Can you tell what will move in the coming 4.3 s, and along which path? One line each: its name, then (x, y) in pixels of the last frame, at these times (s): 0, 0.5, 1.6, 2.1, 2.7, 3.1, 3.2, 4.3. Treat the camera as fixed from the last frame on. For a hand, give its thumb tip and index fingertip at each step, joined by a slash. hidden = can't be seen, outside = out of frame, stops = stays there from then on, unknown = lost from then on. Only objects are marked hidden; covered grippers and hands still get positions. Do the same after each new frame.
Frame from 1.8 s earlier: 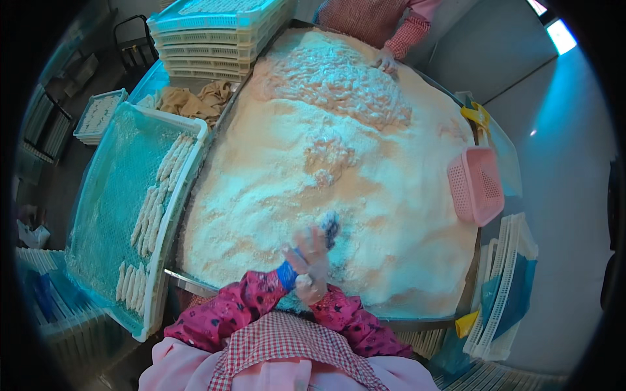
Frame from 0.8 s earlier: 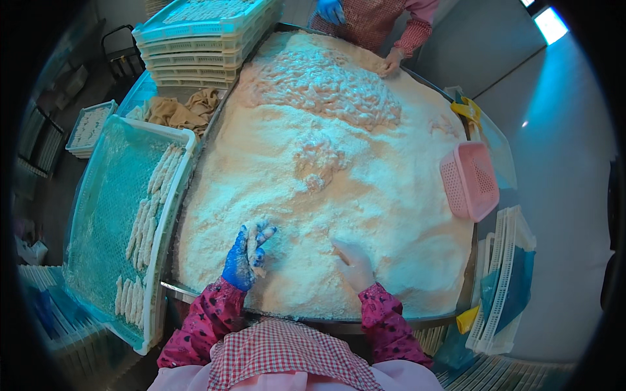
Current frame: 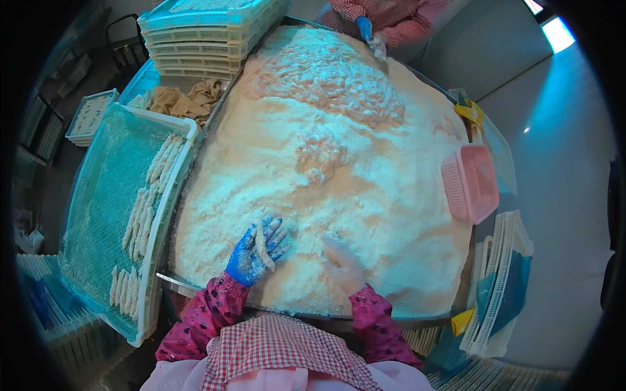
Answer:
flour-coated meat strip: (261, 246) (290, 251) (317, 262) (211, 258) (109, 281) stops
left hand: (253, 226)/(270, 216) (281, 225)/(297, 208) (309, 301)/(321, 243) (191, 235)/(209, 221) (95, 269)/(97, 261) (151, 233)/(153, 218) (181, 229)/(181, 210) (257, 232)/(265, 223)
right hand: (327, 256)/(322, 244) (289, 277)/(292, 246) (324, 285)/(335, 240) (335, 262)/(339, 221) (344, 220)/(345, 211) (292, 211)/(295, 202) (322, 218)/(327, 208) (314, 201)/(315, 193)

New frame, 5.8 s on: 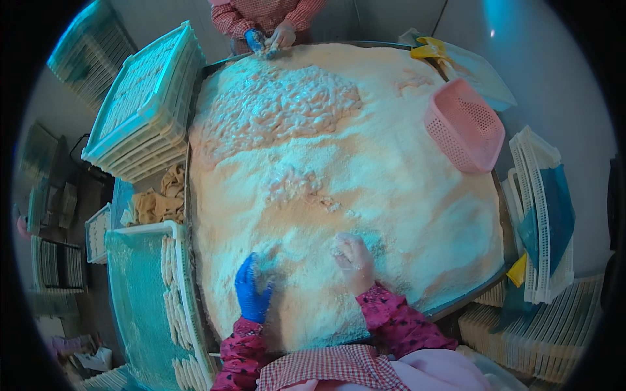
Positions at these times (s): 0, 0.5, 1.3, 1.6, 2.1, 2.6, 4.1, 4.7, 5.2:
flour-coated meat strip: hidden hidden hidden (277, 268) (283, 272) hidden (266, 290) (285, 309) (180, 274)
left hand: (274, 280)/(257, 259) (306, 297)/(309, 284) (276, 292)/(275, 279) (280, 274)/(279, 265) (269, 274)/(277, 255) (288, 293)/(297, 271) (249, 285)/(260, 261) (302, 347)/(268, 284) (163, 275)/(170, 257)
right hand: (324, 269)/(322, 248) (299, 248)/(293, 242) (344, 248)/(338, 234) (331, 250)/(322, 230) (304, 282)/(297, 269) (293, 286)/(279, 262) (294, 325)/(275, 308) unknown

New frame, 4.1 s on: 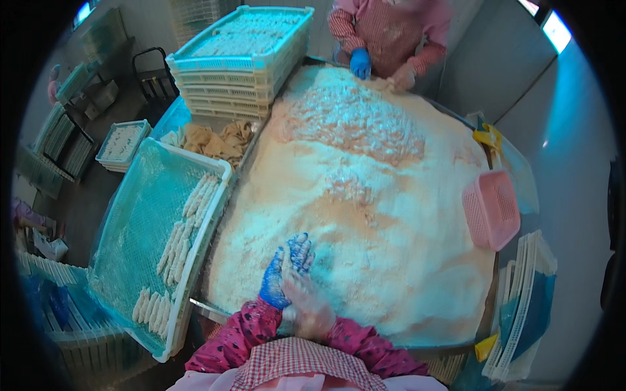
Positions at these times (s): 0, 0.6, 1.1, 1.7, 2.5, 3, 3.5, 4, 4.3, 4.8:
flour-coated meat strip: (288, 264) (321, 279) (209, 213) (185, 193) stops
flour-coated meat strip: hidden hidden hidden hidden (346, 211) (321, 236) (293, 251) hidden hidden hidden
left hand: (276, 252)/(294, 237) (322, 317)/(318, 252) (192, 204)/(206, 192) (169, 186)/(167, 174) (327, 229)/(327, 211) (314, 242)/(317, 231) (284, 259)/(290, 249) (296, 274)/(297, 241) (302, 259)/(311, 245) (310, 258)/(314, 244)

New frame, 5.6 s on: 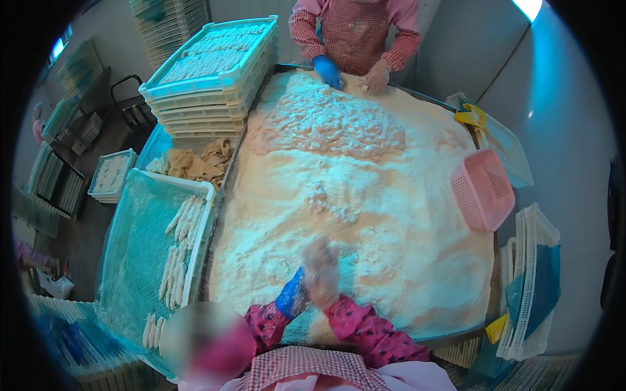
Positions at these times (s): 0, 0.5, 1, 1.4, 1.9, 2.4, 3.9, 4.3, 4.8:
flour-coated meat strip: hidden (301, 282) (143, 262) (150, 263) (162, 264) stops
flour-coated meat strip: hidden hidden (335, 222) (362, 227) hidden hidden (304, 289) (302, 289) (296, 277)
left hand: (295, 275)/(300, 247) (283, 260)/(300, 253) (136, 262)/(139, 256) (145, 281)/(152, 272) (313, 292)/(317, 271) (292, 279)/(296, 259) (290, 275)/(308, 267) (297, 275)/(311, 260) (305, 269)/(316, 256)
right hand: (304, 271)/(302, 247) (303, 252)/(310, 225) (338, 224)/(340, 215) (349, 226)/(353, 219) (348, 284)/(345, 268) (354, 282)/(355, 271) (364, 268)/(369, 254) (314, 296)/(314, 271) (301, 286)/(301, 262)

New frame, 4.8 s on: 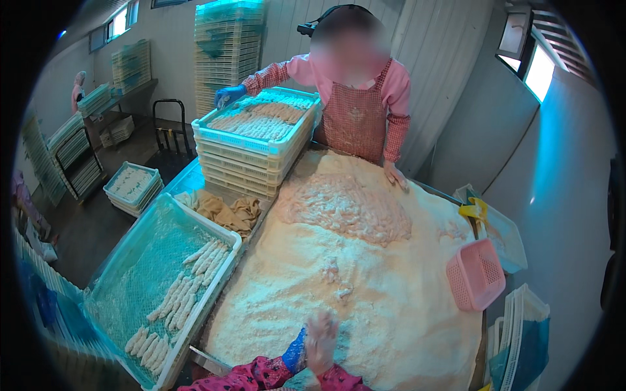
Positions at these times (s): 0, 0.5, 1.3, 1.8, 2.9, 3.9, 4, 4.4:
flour-coated meat strip: (300, 332) (297, 323) (221, 252) (191, 244) (194, 250) stops
flour-coated meat strip: hidden hidden hidden (361, 279) (307, 315) (283, 306) (285, 310) (287, 311)
left hand: (309, 327)/(319, 319) (309, 326)/(307, 319) (208, 237)/(215, 246) (180, 236)/(189, 239) (295, 318)/(302, 309) (285, 310)/(285, 302) (285, 314)/(285, 305) (292, 324)/(293, 307)
right hand: (305, 340)/(309, 320) (346, 344)/(358, 328) (344, 291)/(349, 277) (353, 284)/(357, 280) (360, 328)/(358, 321) (362, 334)/(366, 323) (362, 337)/(363, 327) (347, 350)/(349, 333)

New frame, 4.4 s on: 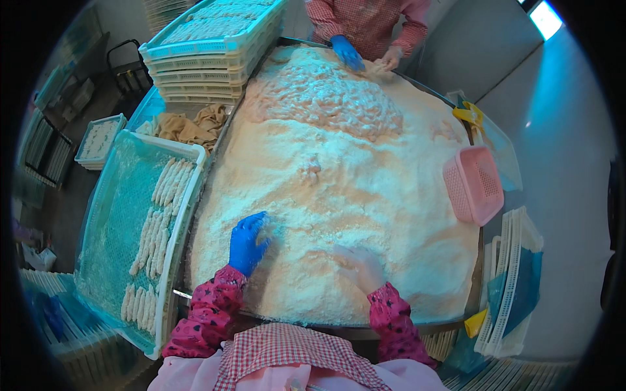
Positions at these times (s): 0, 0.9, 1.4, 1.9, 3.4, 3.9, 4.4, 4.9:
flour-coated meat strip: (264, 227) (279, 242) (289, 251) (115, 300) (125, 303) stops
flour-coated meat strip: hidden hidden hidden hidden (245, 224) (280, 247) (295, 249) hidden
left hand: (274, 240)/(273, 220) (310, 251)/(320, 242) (288, 246)/(297, 234) (105, 294)/(112, 287) (249, 239)/(253, 224) (273, 243)/(281, 234) (286, 228)/(300, 222) (275, 272)/(280, 239)
right hand: (339, 264)/(339, 245) (319, 249)/(321, 225) (319, 246)/(329, 217) (340, 227)/(340, 218) (356, 250)/(358, 239) (350, 254)/(350, 249) (304, 274)/(303, 258) (276, 283)/(267, 249)

